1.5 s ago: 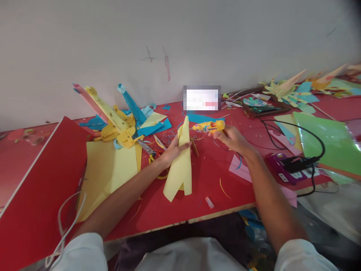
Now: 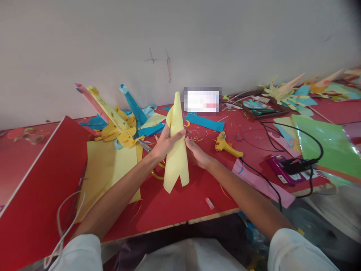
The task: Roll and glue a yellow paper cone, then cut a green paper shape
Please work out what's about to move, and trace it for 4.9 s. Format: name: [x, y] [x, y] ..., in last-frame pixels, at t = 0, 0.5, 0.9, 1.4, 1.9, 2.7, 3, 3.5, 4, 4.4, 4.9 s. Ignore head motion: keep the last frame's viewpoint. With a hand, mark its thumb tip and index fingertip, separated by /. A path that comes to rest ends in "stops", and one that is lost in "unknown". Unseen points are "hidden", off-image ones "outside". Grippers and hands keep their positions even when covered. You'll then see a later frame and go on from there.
yellow paper cone: [177, 146] [177, 145] [180, 146] [185, 144] [186, 144] [183, 147] [184, 148] [181, 150] [183, 149] [183, 150] [192, 135]
left hand: [188, 131]/[183, 126] [188, 130]/[184, 126] [188, 129]/[185, 120] [190, 135]/[188, 116] [185, 132]/[186, 119] [179, 120]/[178, 121] [181, 122]/[178, 120] [180, 123]/[177, 119] [175, 119]/[172, 119] [178, 124]/[174, 119] [176, 118]/[172, 116]
right hand: [185, 136]/[171, 140] [182, 139]/[173, 134] [178, 139]/[177, 129] [185, 134]/[183, 127] [185, 133]/[184, 129] [191, 132]/[174, 145] [186, 136]/[177, 143] [182, 139]/[177, 139] [184, 137]/[178, 138] [182, 140]/[177, 138] [188, 135]/[189, 127]

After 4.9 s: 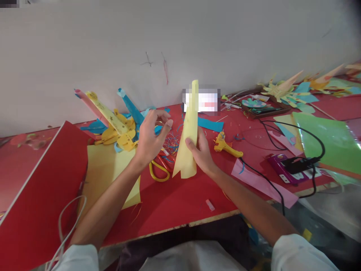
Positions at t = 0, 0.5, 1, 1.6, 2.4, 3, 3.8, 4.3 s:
yellow paper cone: [189, 136] [180, 146] [177, 151] [177, 148] [184, 147] [181, 149] stops
left hand: [172, 120]/[169, 119] [175, 121]/[170, 119] [183, 134]/[182, 124] [169, 122]/[171, 126] [156, 126]/[158, 125] [176, 123]/[178, 114] [177, 123]/[179, 112] [178, 126]/[178, 113]
right hand: [185, 137]/[186, 128] [178, 148]/[177, 132] [172, 157]/[173, 132] [173, 153]/[172, 136] [185, 143]/[178, 137] [185, 144]/[174, 141] [182, 144]/[176, 140] [182, 144]/[176, 140]

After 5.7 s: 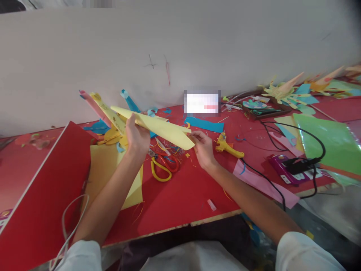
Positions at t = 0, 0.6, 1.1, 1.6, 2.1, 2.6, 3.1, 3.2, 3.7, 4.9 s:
yellow paper cone: [159, 127] [163, 130] [176, 145] [180, 152] [184, 151] [182, 152] [182, 154] [182, 155] [188, 152] [183, 152]
left hand: [135, 111]/[137, 114] [141, 112]/[143, 116] [158, 115]/[160, 119] [175, 119]/[177, 126] [173, 117]/[171, 116] [172, 119]/[167, 125] [171, 122]/[164, 131] [170, 122]/[164, 131] [165, 118]/[163, 122] [165, 120]/[166, 123]
right hand: [189, 136]/[190, 135] [184, 138]/[184, 133] [195, 129]/[183, 136] [182, 144]/[177, 140] [184, 146]/[179, 144] [184, 143]/[176, 142] [179, 152]/[175, 141] [180, 151]/[175, 140] [188, 145]/[177, 142] [183, 156]/[177, 144]

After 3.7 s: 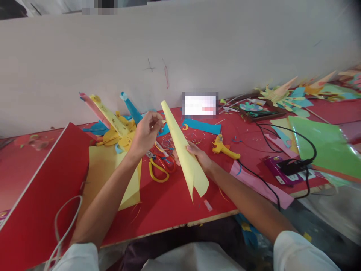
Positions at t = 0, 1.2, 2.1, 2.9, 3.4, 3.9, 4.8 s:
yellow paper cone: [184, 154] [180, 154] [181, 154] [181, 156] [174, 150] [163, 136] [161, 133]
left hand: [163, 121]/[160, 124] [163, 122]/[164, 125] [161, 120]/[158, 123] [173, 126]/[174, 120] [160, 115]/[158, 118] [135, 109]/[135, 114] [120, 115]/[123, 116]
right hand: [185, 147]/[175, 144] [179, 157]/[174, 146] [180, 155]/[175, 146] [186, 150]/[171, 144] [183, 151]/[171, 139] [188, 137]/[185, 137] [181, 142]/[179, 138]

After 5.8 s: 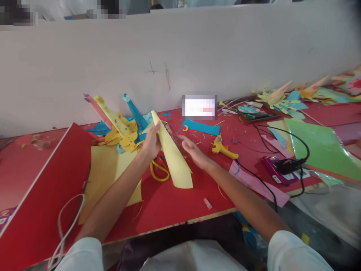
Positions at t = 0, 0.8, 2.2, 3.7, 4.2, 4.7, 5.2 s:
yellow paper cone: [173, 154] [172, 146] [177, 157] stops
yellow hot glue gun: [222, 149] [222, 149] [204, 132] [192, 144] stops
left hand: [162, 119]/[165, 123] [168, 135]/[168, 127] [182, 147]/[177, 133] [184, 148]/[179, 138] stops
right hand: [180, 141]/[175, 136] [185, 146]/[184, 135] [198, 138]/[197, 137] [191, 147]/[191, 144] [189, 149]/[188, 142] [188, 150]/[191, 147] [188, 149]/[192, 147]

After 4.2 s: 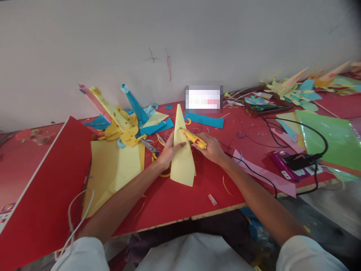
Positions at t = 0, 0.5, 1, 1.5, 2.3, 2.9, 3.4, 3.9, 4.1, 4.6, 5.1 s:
left hand: [188, 143]/[182, 132] [188, 143]/[182, 131] [188, 143]/[182, 130] [181, 134]/[180, 127] [185, 139]/[179, 127] [183, 136]/[184, 131] [185, 140]/[179, 128] [185, 141]/[179, 128] [185, 141]/[179, 128] [176, 131]/[185, 133] [180, 134]/[178, 124]
right hand: [192, 144]/[192, 137] [192, 145]/[194, 141] [192, 144]/[195, 142] [195, 141]/[198, 140] [193, 144]/[197, 144] stops

